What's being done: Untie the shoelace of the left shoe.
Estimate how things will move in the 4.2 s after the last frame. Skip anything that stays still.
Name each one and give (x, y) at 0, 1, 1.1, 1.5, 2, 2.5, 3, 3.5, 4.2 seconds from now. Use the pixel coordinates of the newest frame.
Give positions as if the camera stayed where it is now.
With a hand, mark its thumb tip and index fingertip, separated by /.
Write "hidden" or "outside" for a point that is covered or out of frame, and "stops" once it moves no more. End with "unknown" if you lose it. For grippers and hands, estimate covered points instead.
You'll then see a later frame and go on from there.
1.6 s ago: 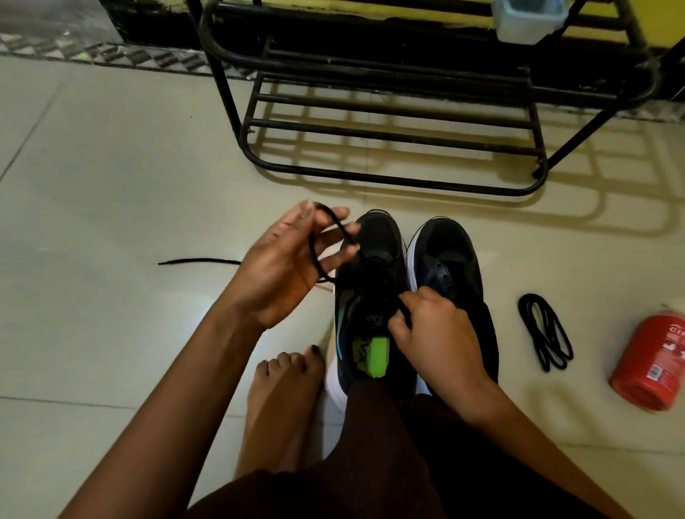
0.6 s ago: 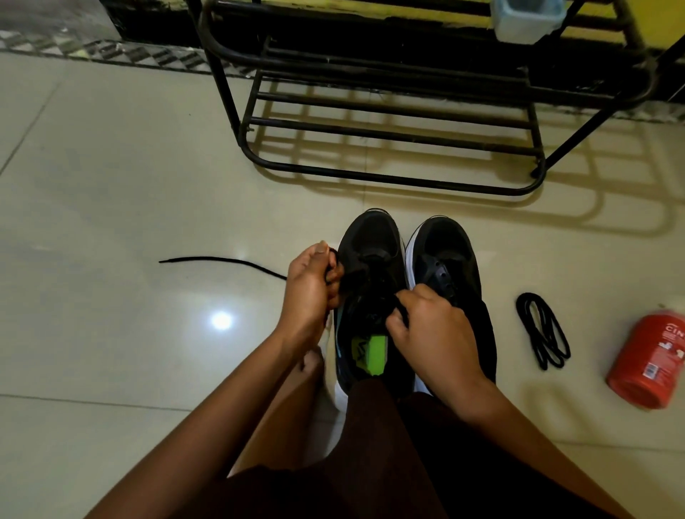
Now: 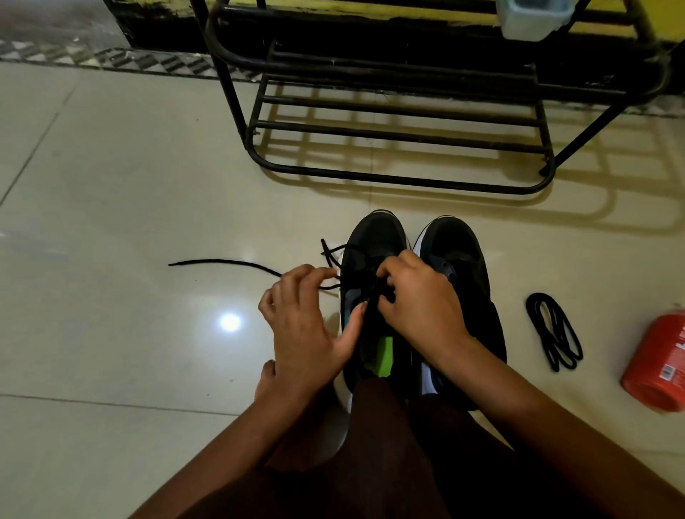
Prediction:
black shoelace: (345, 273) (343, 278) (344, 278) (352, 275) (357, 276) (364, 274) (403, 261) (386, 273) (399, 273)
left hand: (360, 299)/(331, 267) (355, 307)/(360, 290) (353, 308)/(357, 292) (352, 306)/(355, 293) (353, 306)/(357, 294) (351, 306)/(354, 293) (352, 305)/(354, 295) (353, 304)/(355, 297) (375, 276)/(381, 258)
right hand: (375, 290)/(376, 268) (362, 297)/(370, 292) (363, 289)/(368, 287) (391, 274)/(393, 293) (385, 278)/(377, 289) (392, 275)/(379, 295) (483, 241)/(466, 255) (405, 299)/(409, 285) (383, 302)/(395, 263)

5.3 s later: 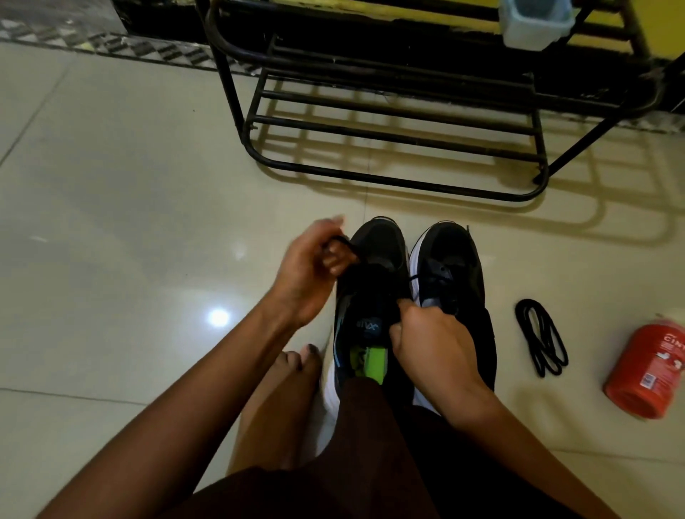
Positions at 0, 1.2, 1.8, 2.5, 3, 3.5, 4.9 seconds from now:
black shoelace: (364, 263) (381, 269) (348, 259) (329, 262) (330, 262) (335, 264) (353, 282)
left hand: (364, 229)/(351, 247) (367, 244)/(373, 256) (340, 260)/(325, 253) (351, 309)/(349, 295) (349, 307)/(345, 297) (349, 307)/(344, 296) (351, 307)/(347, 291)
right hand: (395, 307)/(397, 296) (390, 307)/(396, 297) (388, 304)/(395, 286) (369, 282)/(367, 291) (366, 278)/(360, 287) (360, 280)/(352, 288) (378, 291)/(381, 299)

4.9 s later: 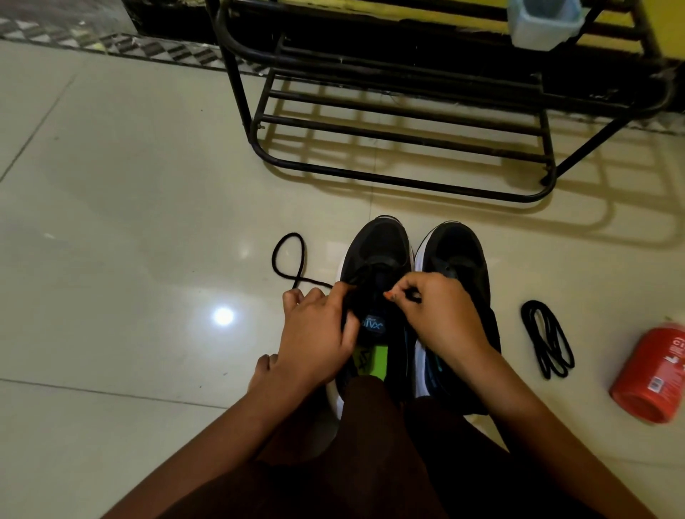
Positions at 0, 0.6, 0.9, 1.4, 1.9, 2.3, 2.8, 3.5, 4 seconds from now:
black shoelace: (359, 280) (391, 268) (398, 267) (379, 263) (405, 268) (408, 267) (392, 276) (390, 266) (346, 242)
left hand: (356, 305)/(352, 290) (380, 270)/(393, 252) (385, 259)/(384, 249) (383, 249)/(382, 253) (403, 254)/(393, 268) (409, 258)/(401, 272) (395, 271)/(389, 252) (393, 252)/(381, 251) (389, 253)/(387, 267)
right hand: (384, 290)/(386, 298) (375, 316)/(384, 284) (393, 313)/(398, 296) (391, 300)/(392, 272) (395, 302)/(400, 287) (390, 357)/(408, 334) (392, 355)/(406, 332) (394, 347)/(406, 329) (387, 359)/(406, 331)

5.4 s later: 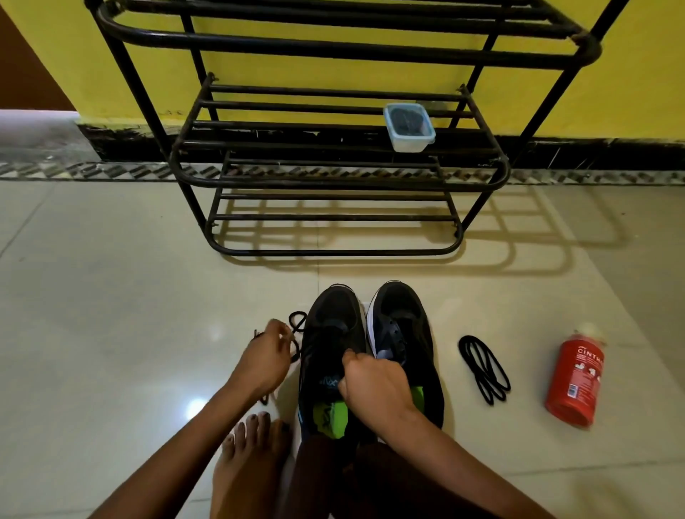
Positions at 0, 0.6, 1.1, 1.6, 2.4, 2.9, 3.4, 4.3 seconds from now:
black shoelace: (291, 340) (286, 351) (289, 355) (294, 366) (300, 344) (335, 354) (359, 349) (435, 341)
left hand: (291, 330)/(293, 338) (280, 296)/(285, 311) (307, 316)/(309, 336) (309, 338)/(303, 348) (318, 325)/(323, 342) (326, 352)/(327, 364) (361, 347)/(355, 342) (302, 315)/(307, 316)
right hand: (345, 365)/(349, 349) (341, 366)/(347, 347) (343, 366)/(348, 349) (344, 366)/(348, 350) (327, 342)/(328, 335) (453, 297)/(460, 308) (368, 331)/(360, 353) (546, 342)/(527, 337)

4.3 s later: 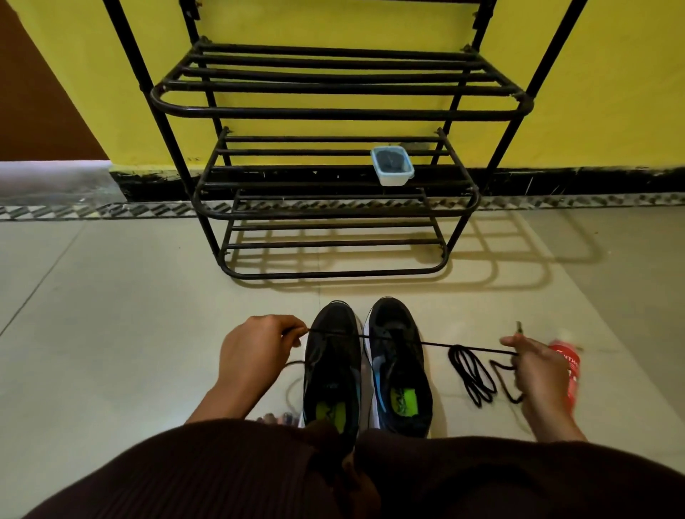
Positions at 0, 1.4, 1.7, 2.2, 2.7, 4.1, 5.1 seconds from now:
black shoelace: (420, 342) (390, 345) (384, 349) (409, 338) (470, 294) (429, 325) (348, 333)
left hand: (305, 321)/(309, 323) (378, 332)/(380, 310) (378, 351)/(396, 313) (328, 310)/(327, 307) (336, 331)/(336, 333) (402, 345)/(416, 346) (289, 267)/(309, 292)
right hand: (517, 341)/(501, 339) (385, 340)/(373, 361) (373, 342)/(363, 358) (414, 340)/(425, 366) (501, 267)/(489, 294) (432, 266)/(432, 297) (349, 332)/(358, 324)

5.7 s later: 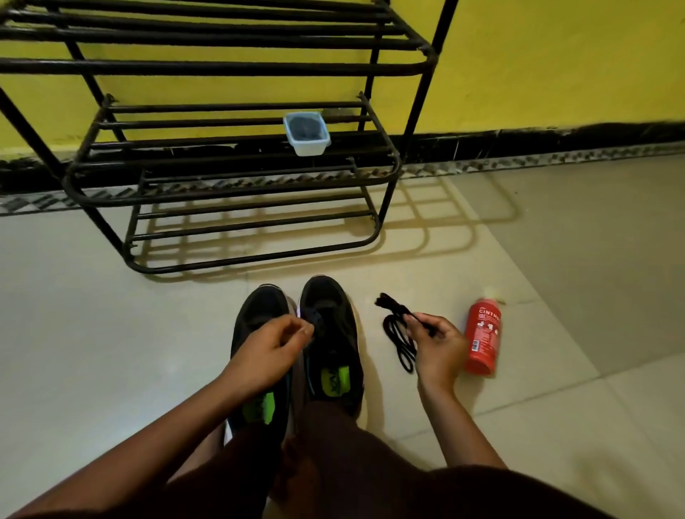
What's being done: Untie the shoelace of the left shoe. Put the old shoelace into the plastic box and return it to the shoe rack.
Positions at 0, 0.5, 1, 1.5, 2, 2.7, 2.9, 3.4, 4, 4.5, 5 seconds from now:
black shoelace: (405, 314) (399, 335) (393, 335) (392, 341) stops
small plastic box with blue lid: (306, 133) (306, 133) (306, 133) (301, 130) (301, 133) (262, 185) (253, 242) (176, 331) (156, 377) (155, 374) (163, 366)
left hand: (313, 325)/(317, 327) (313, 345)/(315, 335) (300, 367)/(277, 314) (303, 361)/(288, 323) (303, 358)/(287, 325) (283, 334)/(270, 304) (269, 318)/(218, 268) (187, 377)/(180, 333) (153, 412)/(160, 387) (149, 403)/(157, 378) (150, 390)/(155, 367)
right hand: (405, 318)/(411, 315) (382, 354)/(398, 339) (389, 335)/(394, 309) (319, 133)/(332, 126) (310, 138)/(312, 139) (290, 207)/(285, 194) (280, 262)/(276, 236) (198, 340)/(183, 327) (149, 418)/(174, 324) (141, 416)/(173, 326) (156, 403)/(171, 348)

